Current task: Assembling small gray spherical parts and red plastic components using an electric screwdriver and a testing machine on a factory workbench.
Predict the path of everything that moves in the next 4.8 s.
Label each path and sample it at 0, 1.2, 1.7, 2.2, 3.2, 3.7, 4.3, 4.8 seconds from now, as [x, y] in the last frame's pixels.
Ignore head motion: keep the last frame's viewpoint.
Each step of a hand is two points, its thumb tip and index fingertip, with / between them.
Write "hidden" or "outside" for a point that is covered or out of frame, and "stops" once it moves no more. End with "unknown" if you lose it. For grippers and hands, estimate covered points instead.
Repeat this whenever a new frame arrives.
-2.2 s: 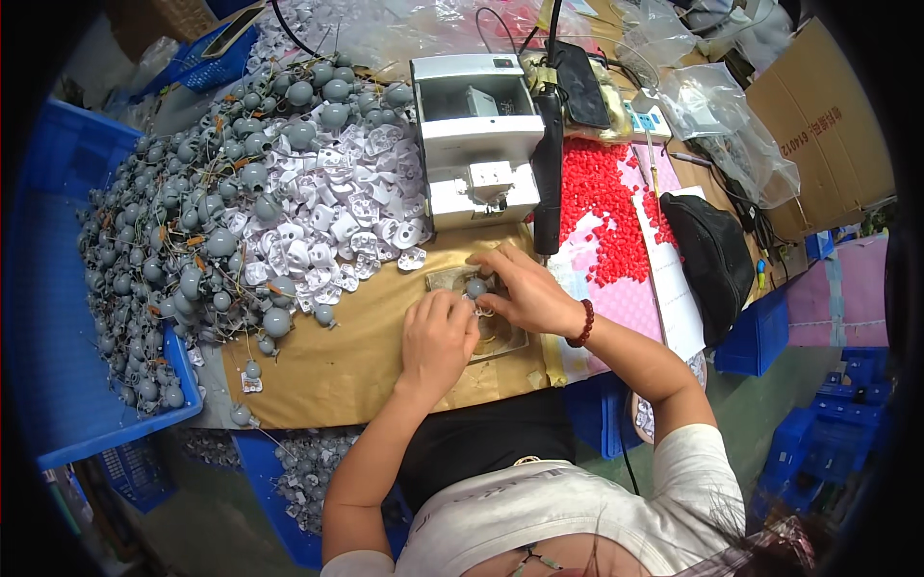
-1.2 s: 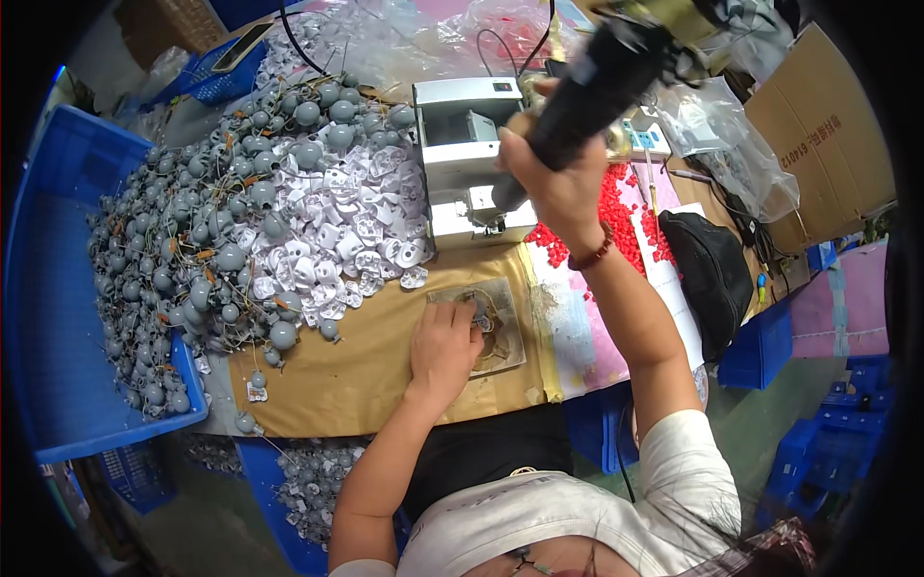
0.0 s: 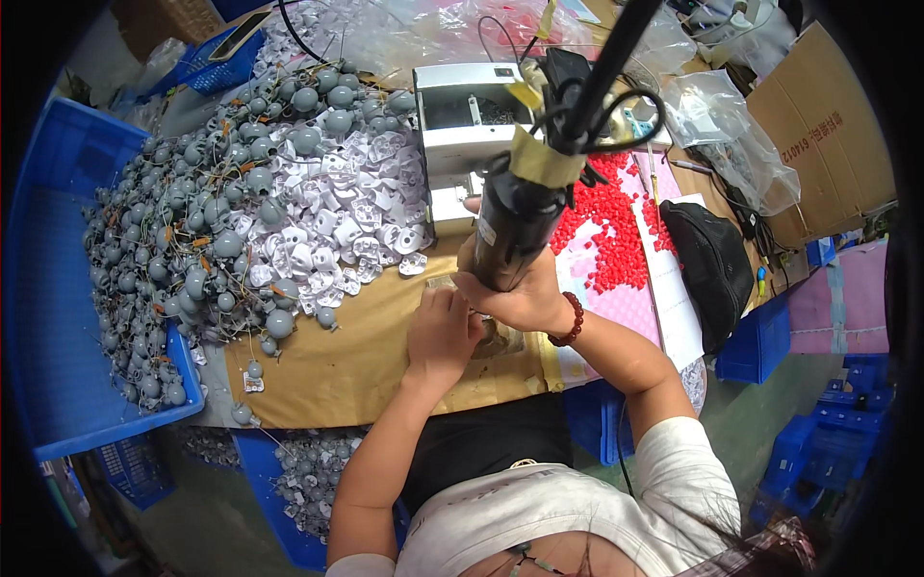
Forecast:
black electric screwdriver: [515, 219] [549, 180] stops
gray ball assembly with white plate: hidden [481, 306] [483, 307] [481, 306] [249, 375] stops
left hand: [472, 319]/[464, 307] [471, 321]/[465, 300] [473, 321]/[467, 302] [475, 318]/[470, 300] [248, 367]/[242, 357] [360, 298]/[358, 276] [470, 334]/[467, 313] [465, 328]/[451, 311]
right hand: [461, 285]/[469, 212] [545, 235]/[551, 205] [474, 267]/[471, 270] [485, 242]/[477, 249] [610, 232]/[604, 222] [608, 230]/[609, 221] [517, 306]/[522, 297] [488, 326]/[482, 315]

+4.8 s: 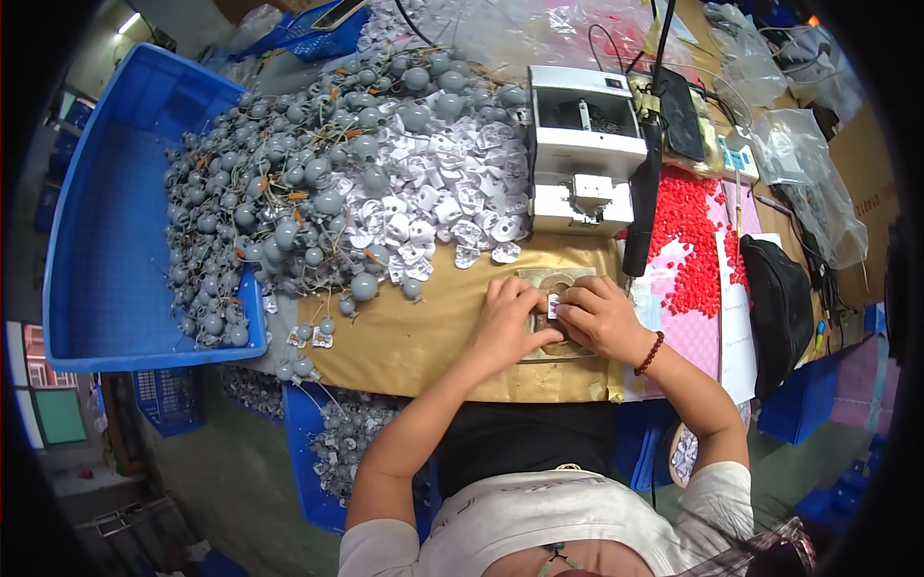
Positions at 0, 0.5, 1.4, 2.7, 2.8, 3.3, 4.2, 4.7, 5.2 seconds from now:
black electric screwdriver: [644, 195] [644, 195] [644, 195] [644, 195] [644, 195] [644, 195] [644, 195] [644, 195] [734, 159]
gray ball part with string: hidden hidden [497, 288] hidden hidden [611, 311] [563, 292] stops
left hand: [545, 323]/[535, 304] [356, 231]/[360, 223] [521, 243]/[513, 246] [538, 345]/[546, 316] [540, 345]/[545, 313] [547, 335]/[556, 310] [547, 330]/[551, 315] [555, 316]/[560, 290] [556, 316]/[559, 292]
right hand: [567, 326]/[564, 313] [576, 311]/[572, 291] [535, 245]/[527, 223] [571, 334]/[562, 314] [570, 339]/[560, 319] [621, 320]/[615, 295] [567, 306]/[563, 272] [636, 210]/[659, 183] [652, 165]/[686, 123]

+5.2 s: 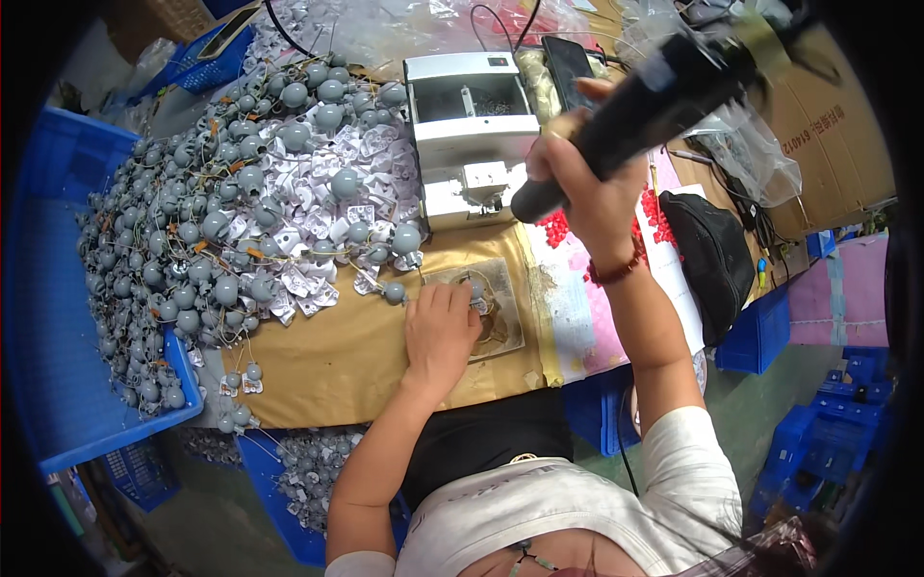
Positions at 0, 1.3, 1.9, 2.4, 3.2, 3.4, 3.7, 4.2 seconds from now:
black electric screwdriver: [635, 120] [511, 276] [527, 223] [545, 170] stops
white plastic plate: [479, 306] hidden hidden [475, 315] [352, 362] [324, 372] [285, 386] [233, 387]
gray ball part with string: [475, 290] hidden hidden [479, 300] [478, 300] [471, 310] [281, 370] [229, 372]
left hand: [471, 315]/[469, 290] [470, 315]/[462, 295] [470, 314]/[462, 289] [471, 319]/[465, 298] [473, 316]/[468, 295] [464, 331]/[456, 308] [288, 390]/[270, 367] [300, 338]/[287, 321]
right hand: [539, 143]/[575, 90] [461, 304]/[459, 247] [466, 279]/[473, 229] [513, 263]/[512, 237] [470, 241]/[463, 243] [483, 242]/[469, 229] [559, 237]/[546, 231] [605, 256]/[601, 245]

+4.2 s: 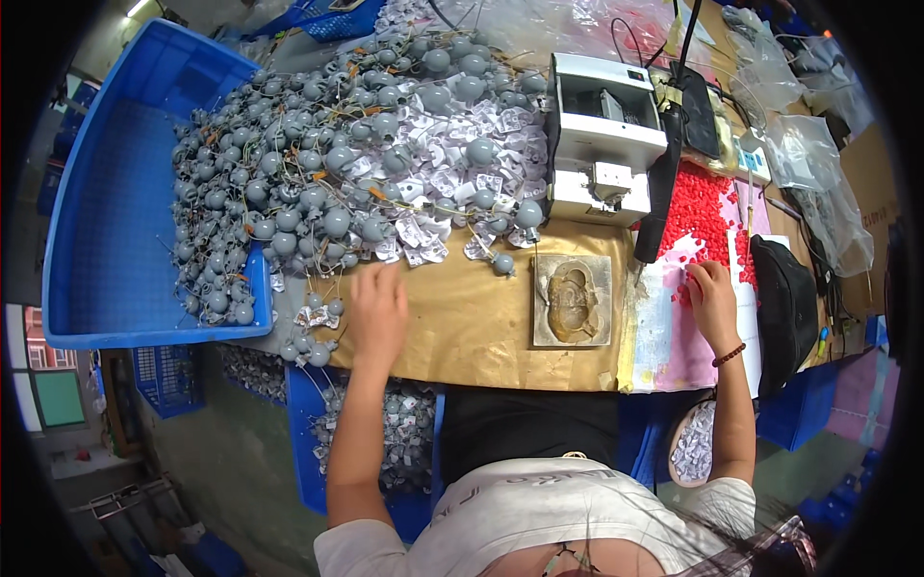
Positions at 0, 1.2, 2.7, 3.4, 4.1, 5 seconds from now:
small red plastic piece: hidden [694, 262] [581, 293] hidden hidden hidden
gray ball part with string: hidden hidden [511, 269] [546, 339] [620, 295] [577, 284]
left hand: [395, 286]/[388, 266] [569, 308]/[573, 292] [538, 281]/[518, 241] [553, 340]/[548, 320] [556, 328]/[571, 296] [555, 320]/[565, 304]
right hand: [695, 282]/[693, 271] [694, 269]/[695, 259] [577, 250]/[565, 217] [584, 322]/[570, 297] [638, 309]/[630, 277] [577, 299]/[575, 269]

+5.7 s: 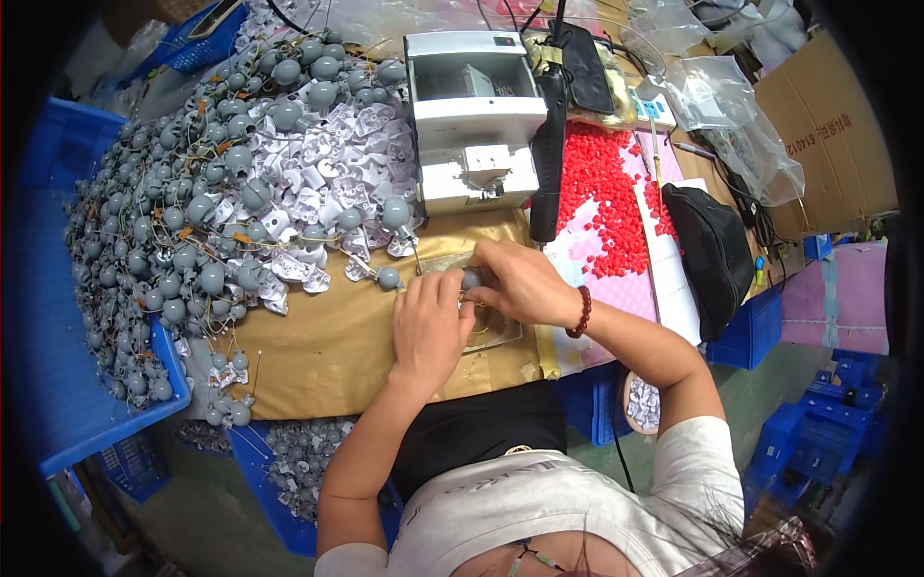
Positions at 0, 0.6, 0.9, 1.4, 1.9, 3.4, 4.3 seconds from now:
black electric screwdriver: [547, 162] [553, 153] [673, 121] [516, 105] [522, 49] [533, 225] [701, 64]
right hand: [475, 296]/[481, 268] [538, 164]/[557, 139] [562, 127]/[612, 73] [458, 165]/[478, 108] [462, 92]/[490, 53] [471, 213]/[502, 165] [624, 19]/outside

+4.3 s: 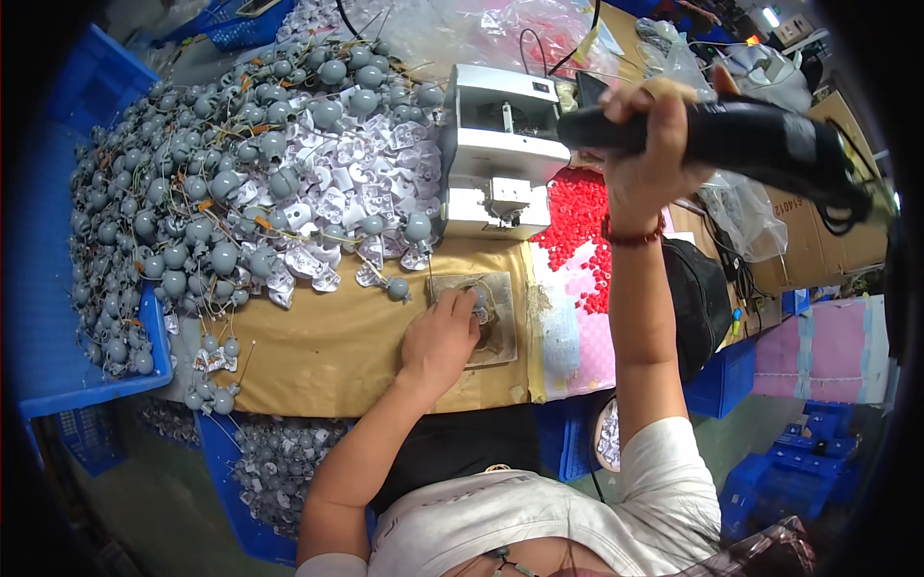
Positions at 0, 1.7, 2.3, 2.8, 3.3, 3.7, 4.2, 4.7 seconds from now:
black electric screwdriver: [707, 137] [596, 254] [575, 259] [556, 320] [608, 196] [564, 186] stops
left hand: [472, 323]/[472, 300] [468, 325]/[470, 297] [467, 323]/[469, 298] [470, 326]/[469, 301] [473, 324]/[468, 302] [469, 325]/[468, 307] [477, 323]/[474, 301] [315, 445]/[315, 417]
right hand: [656, 95]/[716, 65] [502, 284]/[536, 210] [489, 293]/[516, 223] [483, 324]/[501, 283] [581, 204]/[595, 192] [483, 298]/[485, 290] [517, 251]/[506, 263] [649, 226]/[657, 216]

